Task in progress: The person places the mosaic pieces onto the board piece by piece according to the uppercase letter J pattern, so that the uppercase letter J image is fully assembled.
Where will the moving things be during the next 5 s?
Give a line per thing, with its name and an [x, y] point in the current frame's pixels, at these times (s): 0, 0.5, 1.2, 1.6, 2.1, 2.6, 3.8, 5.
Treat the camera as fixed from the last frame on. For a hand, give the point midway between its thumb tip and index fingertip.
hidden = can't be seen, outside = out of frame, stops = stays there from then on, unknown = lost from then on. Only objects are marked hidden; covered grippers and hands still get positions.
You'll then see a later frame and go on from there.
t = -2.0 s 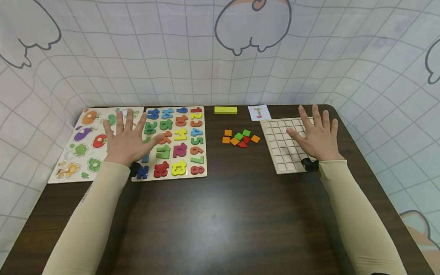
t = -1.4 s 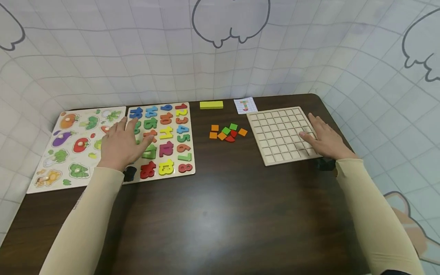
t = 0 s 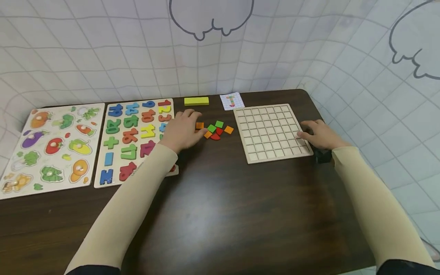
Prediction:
orange square tile: [200, 125] [202, 125] [200, 125] [217, 117] [255, 118] [260, 117] stops
orange square tile: [229, 130] [229, 130] [229, 130] [229, 130] hidden hidden [230, 131] [268, 118]
left hand: [204, 124] [206, 126] [202, 126] [217, 121] [253, 120] [259, 119] [231, 131] [268, 119]

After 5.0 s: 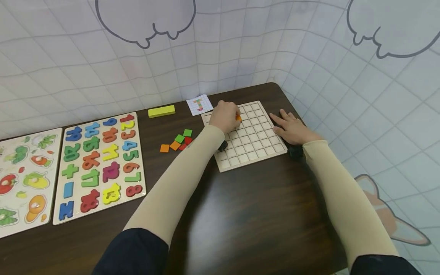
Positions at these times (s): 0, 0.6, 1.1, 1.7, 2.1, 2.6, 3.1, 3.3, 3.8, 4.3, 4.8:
orange square tile: [238, 118] [246, 116] stops
green square tile: [188, 133] [188, 133] [188, 133] [188, 133] [188, 133] [191, 131] [204, 121] [216, 119] [237, 117] stops
left hand: [239, 119] [246, 116] [240, 116] [199, 126] [189, 133] [191, 133] [202, 125] [214, 121] [235, 120] [235, 119] [212, 119]

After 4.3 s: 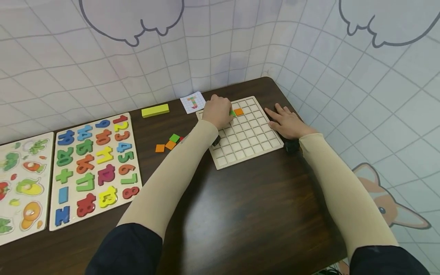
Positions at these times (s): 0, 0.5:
left hand: [230, 116] [207, 117]

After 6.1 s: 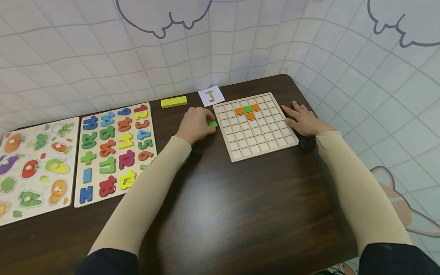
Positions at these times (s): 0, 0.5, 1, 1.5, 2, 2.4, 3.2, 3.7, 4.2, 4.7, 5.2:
green square tile: [213, 124] [249, 124] [256, 124] stops
orange square tile: [187, 136] [187, 136] [187, 136] [188, 135] [189, 135] [187, 134] [236, 129] [257, 131] stops
left hand: [214, 124] [248, 124] [255, 124] [222, 124] [192, 133] [187, 135] [234, 130] [257, 132] [259, 133] [222, 132] [198, 137]

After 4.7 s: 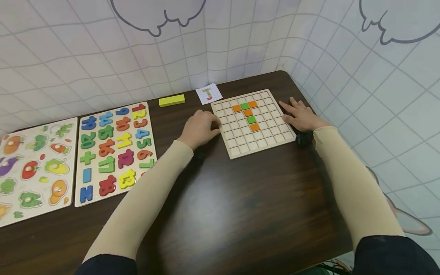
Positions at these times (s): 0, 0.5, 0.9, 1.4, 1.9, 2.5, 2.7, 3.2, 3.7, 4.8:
red quarter-circle tile: [199, 130] [199, 130] [201, 132] [209, 138] [211, 136] [245, 131] [254, 134] stops
left hand: [220, 129] [196, 134] [204, 132] [208, 137] [212, 136] [245, 133] [253, 135] [256, 135] [254, 134] [197, 135]

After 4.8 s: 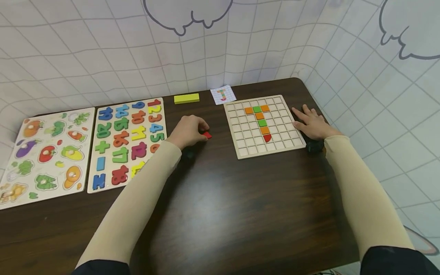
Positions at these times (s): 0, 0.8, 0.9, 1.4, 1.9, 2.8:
red quarter-circle tile: [207, 135] [210, 134] [212, 134] [230, 135] [256, 138] [261, 139]
left hand: [209, 134] [213, 134] [214, 135] [230, 136] [254, 139] [260, 140]

